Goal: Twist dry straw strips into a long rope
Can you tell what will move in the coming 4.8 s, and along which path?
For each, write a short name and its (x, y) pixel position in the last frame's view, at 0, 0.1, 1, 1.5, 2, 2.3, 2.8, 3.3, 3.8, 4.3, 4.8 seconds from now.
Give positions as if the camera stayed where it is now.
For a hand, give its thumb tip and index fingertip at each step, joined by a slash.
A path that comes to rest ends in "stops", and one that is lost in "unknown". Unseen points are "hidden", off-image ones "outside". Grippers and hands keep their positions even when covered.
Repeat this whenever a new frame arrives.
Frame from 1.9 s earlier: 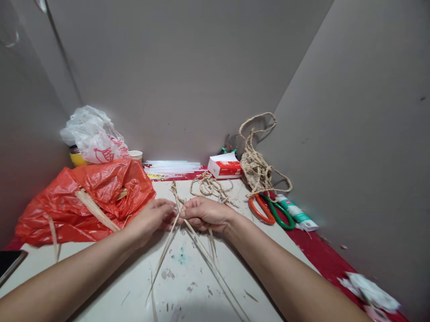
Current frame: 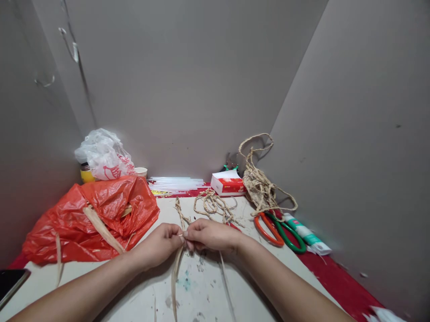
left hand: (190, 238)/(187, 248) (187, 239)/(184, 248) (179, 231)/(180, 232) (182, 238)/(184, 254) (182, 242)/(177, 253) (186, 243)/(180, 248) (189, 242)/(184, 248) (182, 245)/(172, 258) (194, 302)/(181, 315) (187, 237)/(178, 247) (188, 244)/(184, 258)
right hand: (184, 238)/(192, 250) (185, 240)/(192, 248) (185, 241)/(185, 248) (186, 251)/(190, 256) (187, 256)/(189, 272) (185, 274)/(194, 286) (180, 237)/(192, 252) (186, 246)/(188, 254) (183, 245)/(185, 251) (186, 244)/(193, 247) (193, 247)/(196, 253)

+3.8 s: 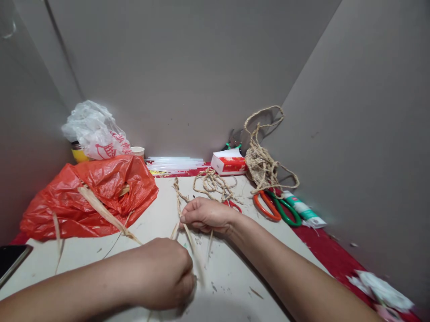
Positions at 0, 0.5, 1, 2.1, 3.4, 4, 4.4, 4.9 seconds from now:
straw braid with loose strands: (180, 217) (183, 216) (182, 218) (180, 217) (184, 228) (187, 223) stops
left hand: (192, 272)/(179, 283) (186, 214)/(176, 223) (186, 220)/(182, 233) (184, 228)/(182, 231) (183, 261)/(183, 249) (190, 223)/(182, 233) (194, 227)/(185, 231) (189, 228)/(187, 234)
right hand: (181, 222)/(183, 227) (184, 221)/(191, 223) (191, 223)/(194, 228) (182, 210)/(188, 220) (185, 233)/(186, 239) (190, 230)/(192, 236) (190, 231)/(197, 237) (188, 231)/(199, 237)

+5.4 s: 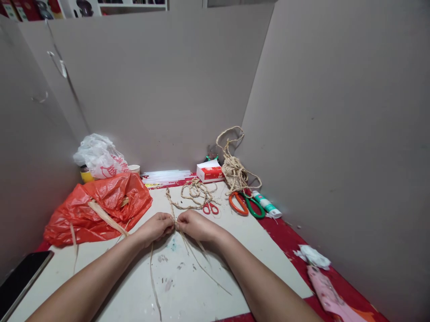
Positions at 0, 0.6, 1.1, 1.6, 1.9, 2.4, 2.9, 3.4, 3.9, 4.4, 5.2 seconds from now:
wide dry straw strip: (106, 217) (106, 217) (106, 217) (106, 217) (106, 217) (106, 217) (115, 224) (116, 221) (167, 248) (168, 252) (119, 231)
left hand: (176, 222)/(171, 228) (174, 224)/(168, 228) (173, 226)/(167, 230) (173, 226)/(168, 229) (174, 227)/(170, 230) (175, 225)/(171, 230) (128, 203)/(120, 211) (115, 204)/(113, 207) (174, 224)/(167, 227) (175, 226)/(169, 229) unknown
right hand: (178, 227)/(184, 231) (174, 242)/(178, 250) (169, 219)/(174, 231) (169, 221)/(174, 230) (170, 222)/(180, 228) (172, 223)/(180, 225) (176, 225)/(183, 224) (175, 224)/(181, 226) (174, 220)/(176, 226) (173, 225)/(181, 226) (175, 229)/(178, 230)

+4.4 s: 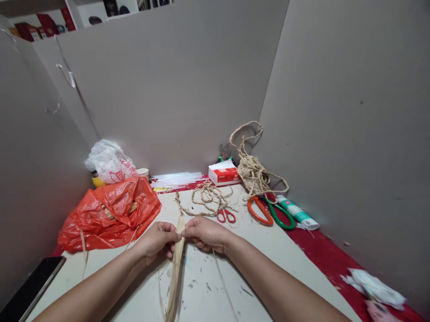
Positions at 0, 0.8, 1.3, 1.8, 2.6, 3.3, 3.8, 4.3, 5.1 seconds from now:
wide dry straw strip: (177, 267) (125, 240) (96, 225) (49, 233) (65, 228) stops
thin split straw strip: hidden hidden hidden (182, 277) (183, 272) (156, 245) (154, 263) (142, 272) (140, 274)
right hand: (182, 235)/(191, 236) (185, 239)/(188, 241) (185, 240)/(189, 242) (184, 241)/(190, 242) (182, 237)/(191, 239) (181, 234)/(188, 238) (180, 233)/(191, 237) (181, 235)/(190, 238) (183, 238)/(185, 247)

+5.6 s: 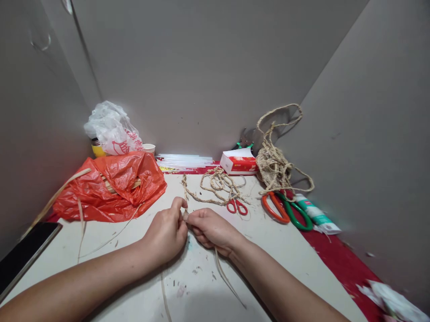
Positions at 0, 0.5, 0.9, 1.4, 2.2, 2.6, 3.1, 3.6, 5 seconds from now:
left hand: (183, 222)/(189, 210) (186, 218)/(189, 207) (188, 226)/(189, 224) (186, 219)/(185, 227) (190, 219)/(188, 228) (186, 221)/(185, 230) (188, 216)/(188, 222) (189, 217)/(184, 223) (181, 260)/(189, 252)
right hand: (183, 216)/(197, 228) (185, 218)/(193, 225) (186, 220)/(198, 226) (189, 222)/(198, 228) (189, 225)/(197, 234) (193, 229)/(190, 242) (182, 289)/(194, 298) (181, 213)/(190, 227) (184, 223)/(191, 231)

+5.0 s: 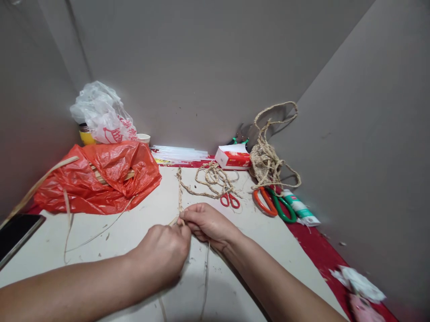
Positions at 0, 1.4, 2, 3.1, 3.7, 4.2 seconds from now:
left hand: (175, 252)/(182, 244) (185, 214)/(181, 223) (181, 215)/(178, 221) (185, 213)/(180, 223) (178, 214)/(175, 225) (177, 250)/(178, 247)
right hand: (179, 215)/(186, 224) (183, 219)/(185, 227) (182, 233)/(182, 242) (181, 208)/(187, 227) (183, 218)/(186, 228) (177, 214)/(182, 224)

